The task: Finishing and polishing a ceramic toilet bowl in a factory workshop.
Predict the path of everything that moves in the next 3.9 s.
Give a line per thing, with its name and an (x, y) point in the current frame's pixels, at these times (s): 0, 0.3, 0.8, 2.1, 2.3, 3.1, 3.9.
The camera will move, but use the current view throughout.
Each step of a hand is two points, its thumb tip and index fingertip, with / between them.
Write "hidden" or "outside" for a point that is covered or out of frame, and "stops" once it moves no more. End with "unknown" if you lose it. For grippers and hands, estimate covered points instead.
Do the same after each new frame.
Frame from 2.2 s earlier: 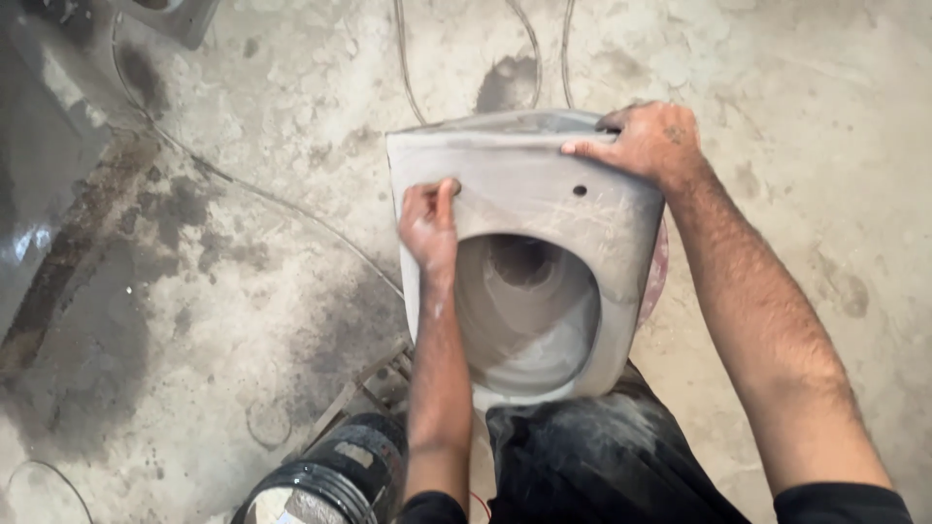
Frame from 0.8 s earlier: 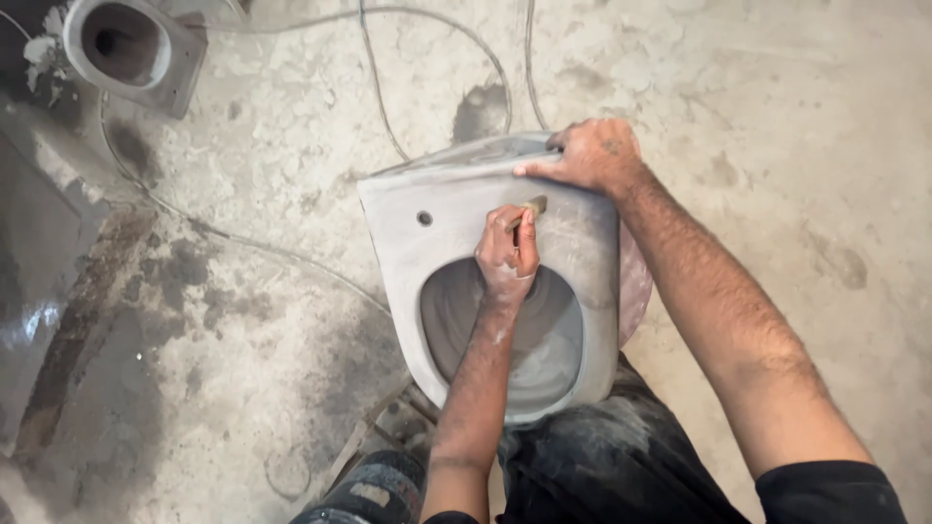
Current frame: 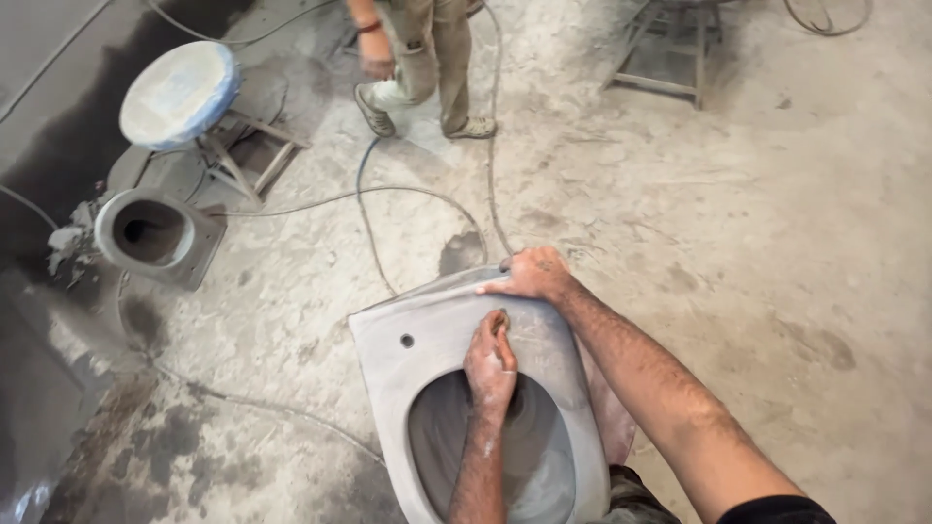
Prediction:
grey ceramic toilet bowl: (473, 393) (481, 391) (490, 378) (497, 362) (495, 363) (499, 369) (478, 378)
small tapered sponge-tipped tool: (501, 323) (506, 323) (515, 321) (497, 330) (482, 330) (514, 326) (408, 336)
left hand: (498, 330)/(496, 315) (505, 322)/(504, 316) (516, 327)/(517, 317) (484, 331)/(486, 333) (466, 336)/(466, 337) (500, 331)/(501, 327) (393, 341)/(393, 341)
right hand: (482, 296)/(506, 270) (486, 296)/(515, 273) (490, 297)/(515, 268) (500, 293)/(528, 262) (501, 295)/(528, 262) (505, 296)/(531, 263) (495, 290)/(520, 269)

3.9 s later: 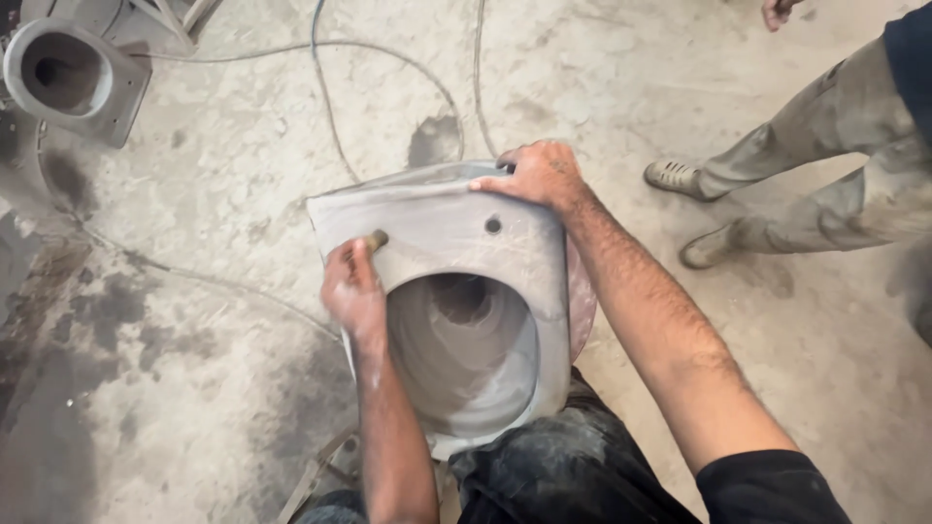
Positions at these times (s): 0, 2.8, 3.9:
grey ceramic toilet bowl: (449, 291) (463, 253) (434, 303)
left hand: (353, 249)/(353, 249) outside unknown
right hand: (473, 195)/(501, 171) (560, 204)/(596, 185) (526, 243)/(535, 229)

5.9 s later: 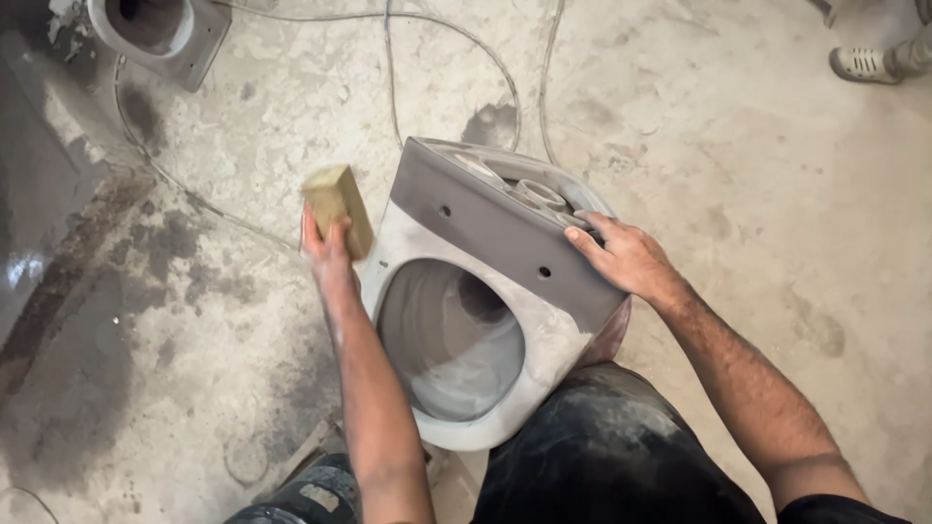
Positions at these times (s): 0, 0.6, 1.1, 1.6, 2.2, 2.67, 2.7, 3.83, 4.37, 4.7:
grey ceramic toilet bowl: (492, 284) (472, 280) (460, 276) (458, 274) (462, 277) (461, 278) (462, 279) (484, 268) (529, 237) (524, 248)
yellow rectangular sponge: (339, 211) (515, 273) (542, 380) (419, 457) (537, 324) (534, 340) (530, 345) (425, 466) outside outside
left hand: (347, 219)/(315, 202) (505, 304)/(510, 281) (525, 401)/(543, 389) (416, 462)/(419, 450) (538, 357)/(527, 324) (539, 366)/(541, 343) (538, 367)/(540, 344) (423, 469)/(417, 456) outside (336, 522)/outside
right hand: (571, 232)/(580, 213) (549, 222)/(564, 208) (550, 226)/(571, 207) (555, 220)/(569, 206) (548, 227)/(567, 208) (546, 230)/(569, 210) (545, 229)/(568, 209) (571, 217)/(593, 196) (622, 183)/(641, 168) unknown

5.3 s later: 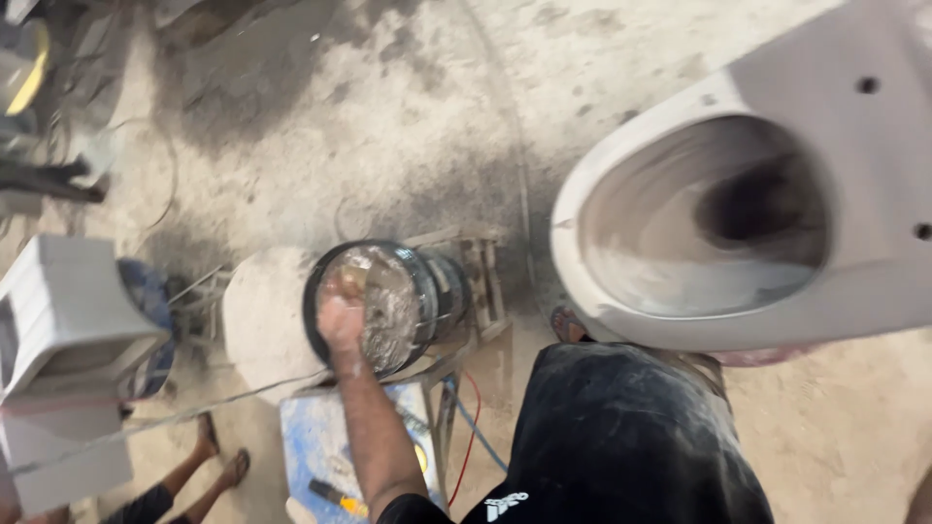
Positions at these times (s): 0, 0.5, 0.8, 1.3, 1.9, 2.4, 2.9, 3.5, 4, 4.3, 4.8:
grey ceramic toilet bowl: (739, 199) (727, 213) (754, 224) (717, 211) (725, 187) (740, 201) (747, 199) (753, 195) (739, 190) (730, 186) (715, 181)
yellow rectangular sponge: (351, 282) (672, 75) (752, 53) (549, 219) (494, 264) (651, 154) (599, 323) (364, 327) (372, 307) (377, 293) (562, 199)
left hand: (349, 278)/(333, 272) (636, 104)/(662, 19) (717, 63)/(752, 50) (536, 221)/(551, 217) (480, 266)/(481, 243) (622, 191)/(650, 168) (584, 303)/(578, 304) (381, 325)/(346, 311) (398, 319)/(387, 323) (375, 287)/(357, 284) (536, 216)/(538, 198)

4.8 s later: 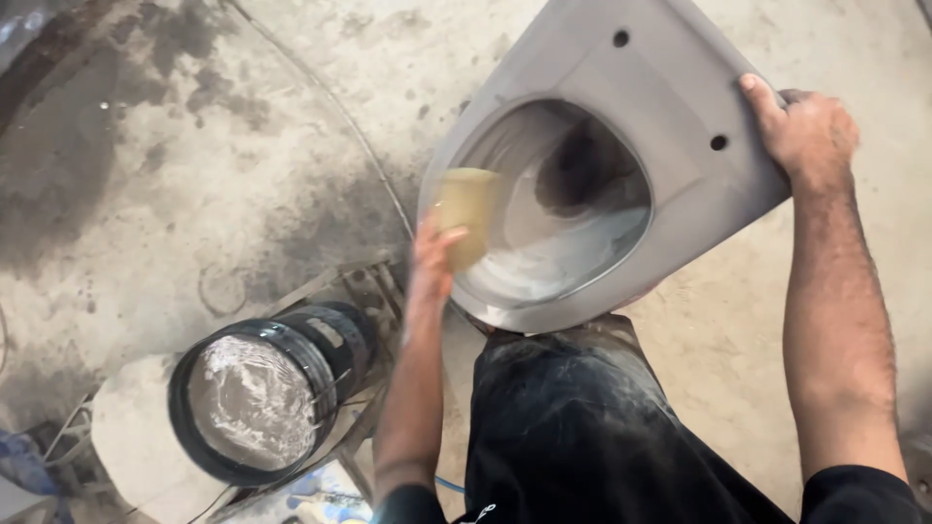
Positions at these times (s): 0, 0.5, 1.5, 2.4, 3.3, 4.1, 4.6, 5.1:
grey ceramic toilet bowl: (604, 163) (590, 168) (598, 189) (612, 176) (587, 150) (605, 136) (609, 142) (598, 129)
yellow rectangular sponge: (466, 214) (640, 218) (520, 192) (436, 258) (466, 268) (296, 311) hidden hidden
left hand: (444, 239)/(442, 219) (623, 213)/(618, 189) (497, 198)/(513, 162) (451, 275)/(440, 245) (473, 271)/(458, 259) (314, 311)/(298, 303) (298, 365)/(270, 370) (272, 372)/(261, 381)
right hand: (750, 80)/(779, 101) (736, 62)/(769, 84) (746, 74)/(775, 95) (758, 80)/(769, 98) (726, 50)/(759, 73) (740, 32)/(763, 60) (741, 31)/(775, 51) (722, 24)/(758, 51)

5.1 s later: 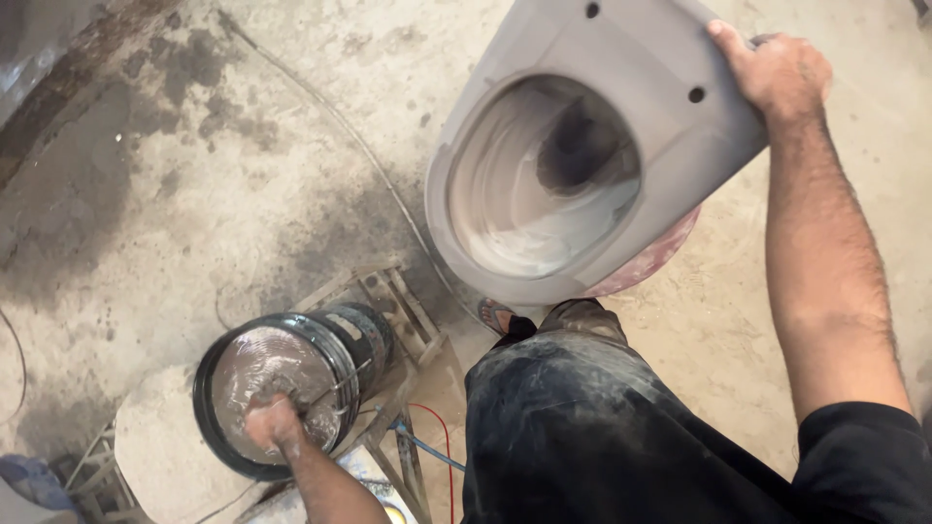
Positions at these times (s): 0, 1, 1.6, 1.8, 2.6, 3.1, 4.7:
grey ceramic toilet bowl: (594, 138) (575, 141) (593, 134) (599, 134) (580, 144) (598, 128) (607, 121)
yellow rectangular sponge: hidden (499, 132) (471, 158) (449, 221) (597, 233) (327, 306) (275, 274)
left hand: (279, 395)/(269, 404) (505, 167)/(506, 131) (472, 194)/(468, 156) (466, 245)/(454, 221) (597, 209)/(608, 221) (309, 323)/(312, 295) (245, 262)/(235, 255)
right hand: (711, 29)/(751, 53) (669, 50)/(719, 77) (662, 78)/(719, 52) (666, 83)/(721, 49) (697, 73)/(740, 77) (741, 59)/(774, 63) (720, 84)/(744, 54)

